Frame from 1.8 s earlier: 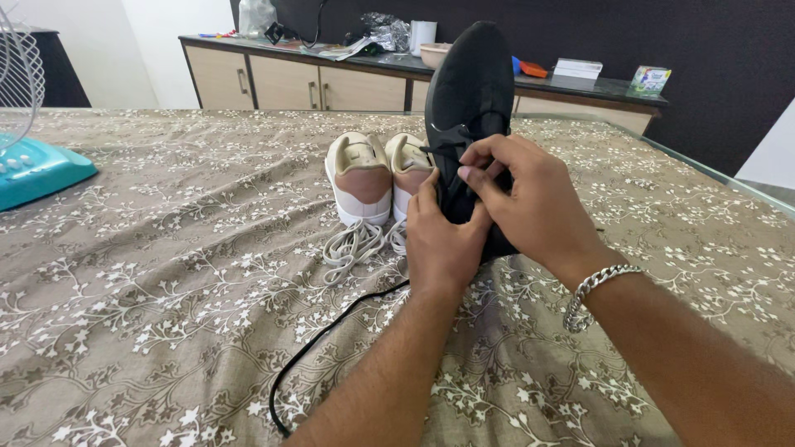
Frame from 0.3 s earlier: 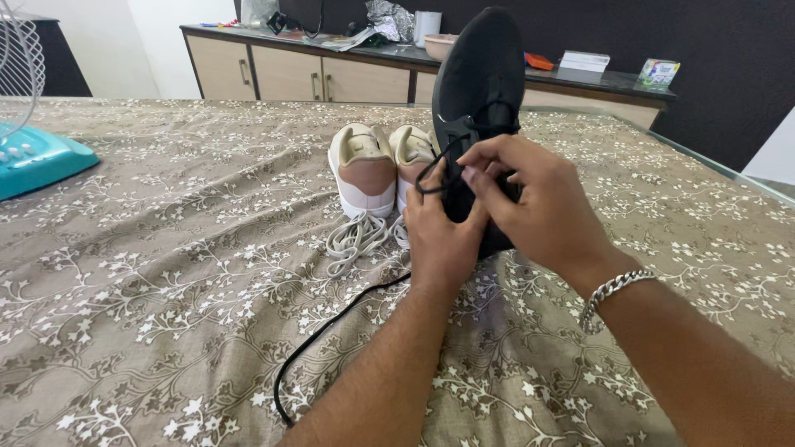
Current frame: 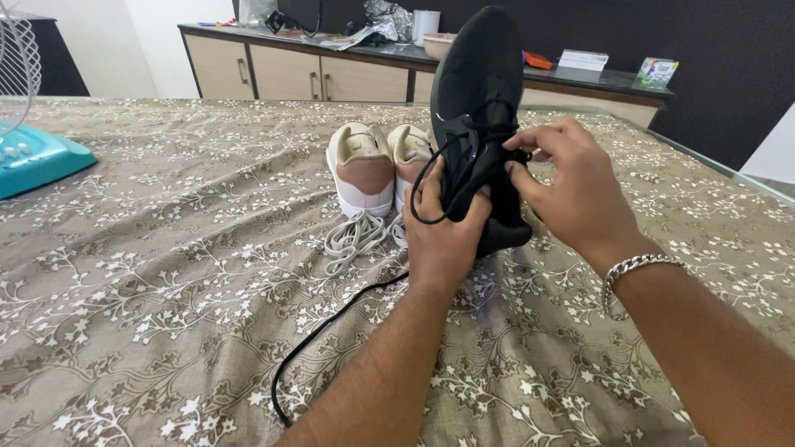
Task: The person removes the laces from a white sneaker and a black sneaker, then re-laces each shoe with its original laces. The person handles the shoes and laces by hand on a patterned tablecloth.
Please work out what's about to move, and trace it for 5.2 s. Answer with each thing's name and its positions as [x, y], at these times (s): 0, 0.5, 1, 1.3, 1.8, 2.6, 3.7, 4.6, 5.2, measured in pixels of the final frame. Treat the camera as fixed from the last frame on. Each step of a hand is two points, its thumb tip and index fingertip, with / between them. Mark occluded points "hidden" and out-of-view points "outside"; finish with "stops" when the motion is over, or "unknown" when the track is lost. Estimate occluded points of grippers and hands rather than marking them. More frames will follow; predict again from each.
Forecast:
black shoelace: [494, 133] [493, 135] [471, 140] [489, 137] [484, 134] [497, 135] [503, 137] [474, 168] [437, 169]
right hand: [509, 167]/[510, 147] [504, 162]/[505, 151] [470, 187]/[469, 172] [509, 172]/[506, 155] [489, 167]/[492, 155] [500, 160]/[529, 143] [519, 167]/[535, 153] [488, 174]/[481, 163] [443, 169]/[437, 152]

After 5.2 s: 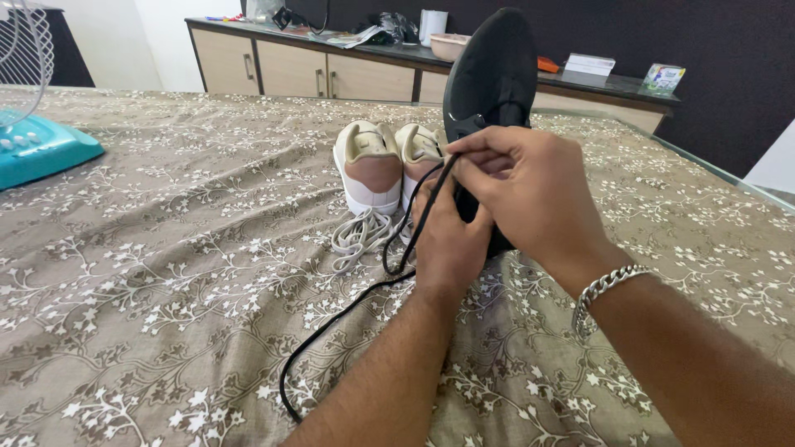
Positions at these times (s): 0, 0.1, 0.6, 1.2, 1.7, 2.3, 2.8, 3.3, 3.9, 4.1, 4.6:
black shoelace: [447, 166] [414, 196] [490, 130] [500, 132] [496, 137] [505, 135] [496, 138] [508, 136] stops
left hand: [494, 196]/[457, 158] [485, 206]/[474, 191] [490, 193]/[462, 149] [470, 177]/[464, 160] stops
right hand: [453, 166]/[448, 149] [423, 199]/[414, 177] [504, 144]/[499, 131] [511, 139]/[515, 141] [506, 150]/[508, 142] [514, 150]/[516, 134] [501, 151]/[503, 140] [524, 134]/[512, 142] [506, 145]/[510, 141] [522, 135]/[506, 140] [510, 155]/[517, 137]

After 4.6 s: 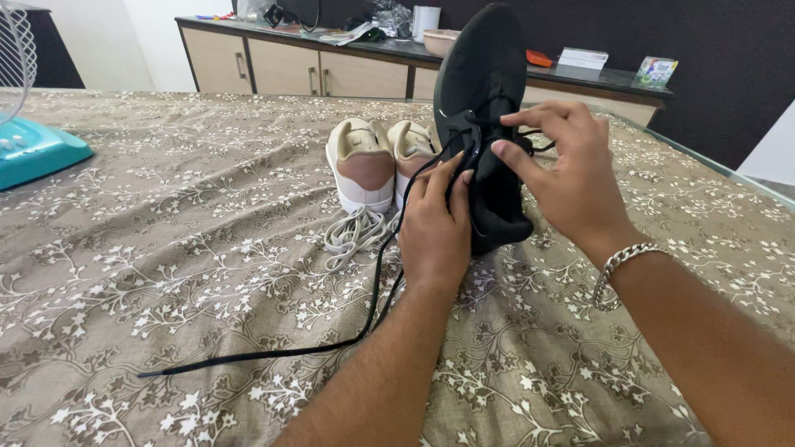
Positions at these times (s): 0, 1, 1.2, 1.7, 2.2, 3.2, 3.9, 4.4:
left hand: [465, 173]/[459, 154] [460, 186]/[450, 161] [464, 183]/[452, 159] [464, 183]/[449, 162] [463, 183]/[451, 160] [458, 184]/[449, 163] [462, 188]/[451, 165] [471, 183]/[443, 162]
right hand: [502, 150]/[509, 132] [500, 143]/[510, 126] [503, 142]/[510, 134] [510, 137]/[518, 133] [526, 131]/[514, 129] [505, 142]/[511, 129] [527, 134]/[512, 142] [505, 148]/[509, 136]

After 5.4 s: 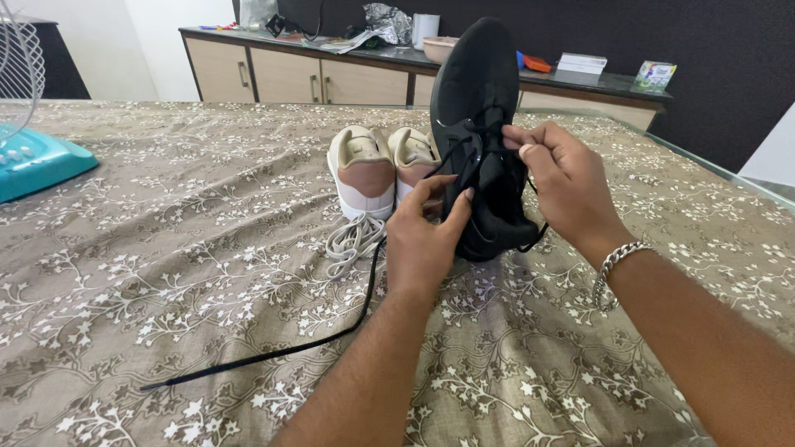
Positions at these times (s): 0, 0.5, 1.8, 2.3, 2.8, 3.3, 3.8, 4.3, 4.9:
left hand: [469, 195]/[450, 180] [465, 196]/[450, 183] [461, 197]/[450, 181] [462, 198]/[453, 182] [460, 198]/[454, 179] [461, 198]/[454, 179] [461, 198]/[454, 180] [461, 197]/[455, 179] [477, 175]/[461, 165]
right hand: [527, 146]/[519, 159] [505, 150]/[509, 146] [509, 152]/[510, 152] [519, 146]/[519, 148] [548, 141]/[533, 149] [519, 152]/[518, 151] [529, 146]/[525, 149] [518, 150]/[512, 142] [513, 156]/[514, 138]

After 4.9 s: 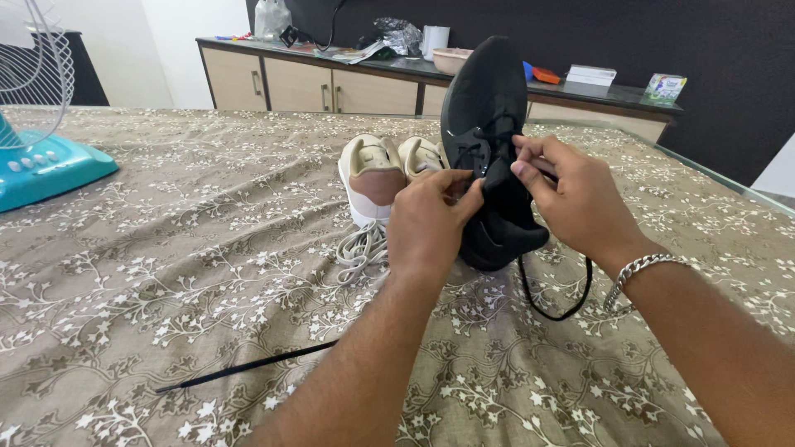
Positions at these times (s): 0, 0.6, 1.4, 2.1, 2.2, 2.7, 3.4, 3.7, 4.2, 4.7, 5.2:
black shoelace: [504, 144] [521, 127] [503, 140] [507, 144] [506, 145] [504, 148] [506, 154] [504, 154] [502, 157] [504, 160] [504, 164]
left hand: [482, 185]/[466, 175] [477, 185]/[466, 183] [500, 214]/[444, 175] [492, 213]/[447, 172] [494, 214]/[447, 172] [491, 209]/[448, 171] stops
right hand: [517, 166]/[519, 149] [569, 149]/[559, 152] [574, 173]/[576, 175] [515, 159]/[521, 147] [514, 156]/[520, 148] [511, 153]/[505, 167] [524, 161]/[522, 153] [519, 168]/[520, 149] [514, 168]/[517, 160] [518, 169]/[519, 160] [512, 177]/[516, 170]

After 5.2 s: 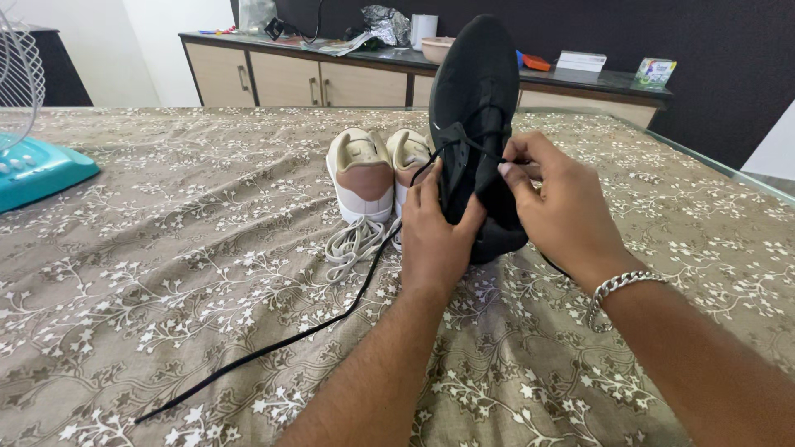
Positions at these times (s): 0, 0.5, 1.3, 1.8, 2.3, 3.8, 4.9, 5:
black shoelace: [494, 155] [497, 157] [484, 141] [446, 160] [497, 139] [429, 166] [501, 129] [494, 133]
left hand: [478, 200]/[434, 160] [480, 199]/[437, 163] [480, 199]/[434, 161] [486, 198]/[435, 164] [482, 198]/[437, 165] [427, 179]/[425, 179] [491, 130]/[478, 133] [474, 130]/[465, 133]
right hand: [503, 168]/[507, 161] [509, 167]/[508, 145] [503, 156]/[504, 143] [455, 181]/[455, 167] [510, 158]/[511, 135] [518, 157]/[530, 179] [531, 145]/[525, 176] [531, 143]/[524, 177]

